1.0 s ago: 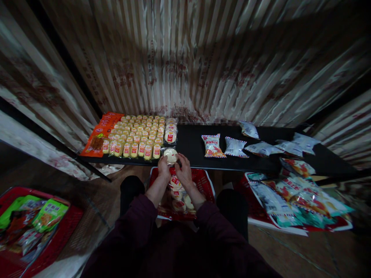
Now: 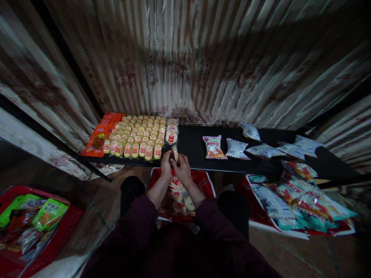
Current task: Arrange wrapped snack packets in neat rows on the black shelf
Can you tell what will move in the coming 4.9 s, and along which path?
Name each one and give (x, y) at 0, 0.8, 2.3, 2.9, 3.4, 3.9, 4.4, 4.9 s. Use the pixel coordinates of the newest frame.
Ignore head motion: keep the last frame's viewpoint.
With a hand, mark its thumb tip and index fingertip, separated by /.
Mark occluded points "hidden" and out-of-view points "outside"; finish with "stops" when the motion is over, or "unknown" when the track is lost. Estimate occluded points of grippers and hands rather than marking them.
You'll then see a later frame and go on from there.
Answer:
round white cake in clear wrapper with red label: (175, 154) (177, 154) (174, 145) (173, 142) stops
left hand: (170, 154)/(172, 152) (171, 155)/(171, 153) (172, 151)/(171, 145) (174, 149)/(173, 142) stops
right hand: (172, 159)/(174, 154) (181, 156)/(180, 154) (177, 151)/(180, 144) (177, 148)/(178, 141) (177, 146)/(179, 142) (177, 146)/(178, 143) (177, 147)/(178, 140) (177, 146)/(178, 139)

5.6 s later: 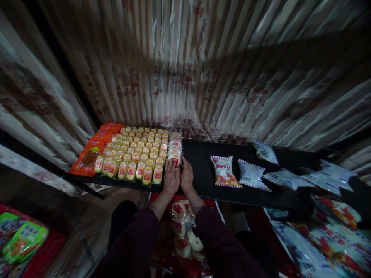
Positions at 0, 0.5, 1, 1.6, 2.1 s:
left hand: (176, 168)/(176, 162) (176, 168)/(176, 162) (176, 169)/(176, 163) (176, 171)/(177, 165) (175, 176)/(177, 171)
right hand: (180, 168)/(181, 158) (180, 167)/(180, 158) (180, 167)/(181, 159) (181, 171)/(181, 163) (180, 176)/(179, 169)

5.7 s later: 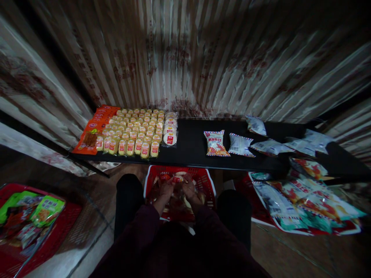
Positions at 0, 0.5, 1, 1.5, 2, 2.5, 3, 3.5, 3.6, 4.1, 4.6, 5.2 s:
round white cake in clear wrapper with red label: hidden (176, 184) (176, 183) (178, 182) (177, 175) (178, 170) (178, 163) (177, 161) (178, 161) (179, 158) (176, 156) (174, 159)

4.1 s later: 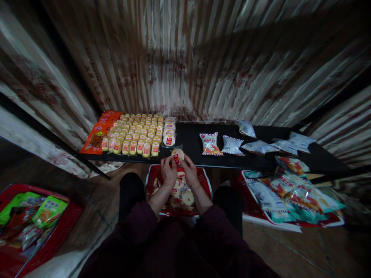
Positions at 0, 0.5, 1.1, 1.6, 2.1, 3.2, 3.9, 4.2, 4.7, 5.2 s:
round white cake in clear wrapper with red label: (177, 156) (174, 154) (173, 157) (172, 158) (173, 155) (177, 158) (174, 155) (173, 153) (172, 150) (171, 147)
left hand: (173, 162)/(174, 158) (173, 158)/(176, 159) (170, 157)/(172, 159) (168, 156)/(171, 159) (170, 158)/(173, 158) (172, 160)/(171, 156) (168, 157)/(167, 151) (167, 156)/(165, 150) (167, 155)/(165, 147) (167, 153)/(166, 144)
right hand: (180, 159)/(181, 153) (177, 161)/(176, 154) (180, 162)/(178, 156) (178, 162)/(178, 156) (179, 161)/(176, 155) (183, 159)/(182, 155) (178, 156)/(178, 153) (177, 154)/(177, 151) (175, 151)/(176, 149) (175, 148)/(175, 146)

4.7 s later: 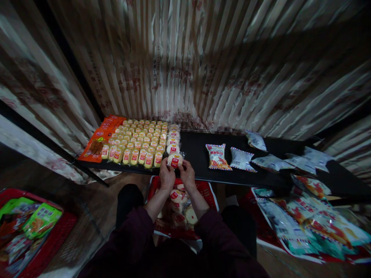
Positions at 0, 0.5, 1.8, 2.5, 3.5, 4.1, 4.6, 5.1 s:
round white cake in clear wrapper with red label: (175, 161) (174, 157) (174, 151) (173, 148) (174, 148) (174, 159) stops
left hand: (170, 167)/(169, 158) (170, 165)/(170, 154) (174, 164)/(178, 155) (176, 157)/(177, 149) (181, 148)/(178, 139) (176, 135)/(174, 129) stops
right hand: (180, 163)/(180, 160) (179, 160)/(179, 157) (182, 153)/(183, 150) (183, 141)/(182, 140) (186, 134)/(185, 134) (181, 129)/(180, 128) (184, 126)/(182, 126) (188, 128)/(186, 127)

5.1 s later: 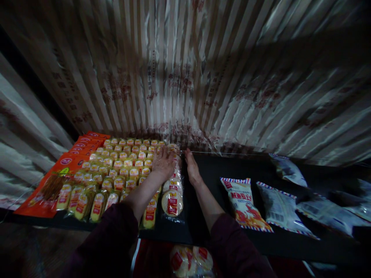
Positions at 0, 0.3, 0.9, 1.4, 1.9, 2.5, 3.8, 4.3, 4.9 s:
round white cake in clear wrapper with red label: (172, 204) (172, 204) (170, 188) (170, 184) (169, 193) (168, 196) stops
round white cake in clear wrapper with red label: hidden hidden hidden hidden hidden hidden (176, 268) (180, 269) outside
left hand: (175, 161)/(173, 152) (181, 184)/(178, 167) (176, 215)/(179, 196) (175, 216)/(180, 196) (177, 226)/(181, 204) (185, 269)/(184, 238) outside/(174, 260) outside/(178, 273) outside/(174, 265)
right hand: (193, 154)/(188, 149) (200, 172)/(194, 163) (188, 178)/(183, 168) (185, 179)/(182, 169) (182, 202)/(181, 189) (182, 255)/(175, 236) (186, 275)/(182, 259) unknown

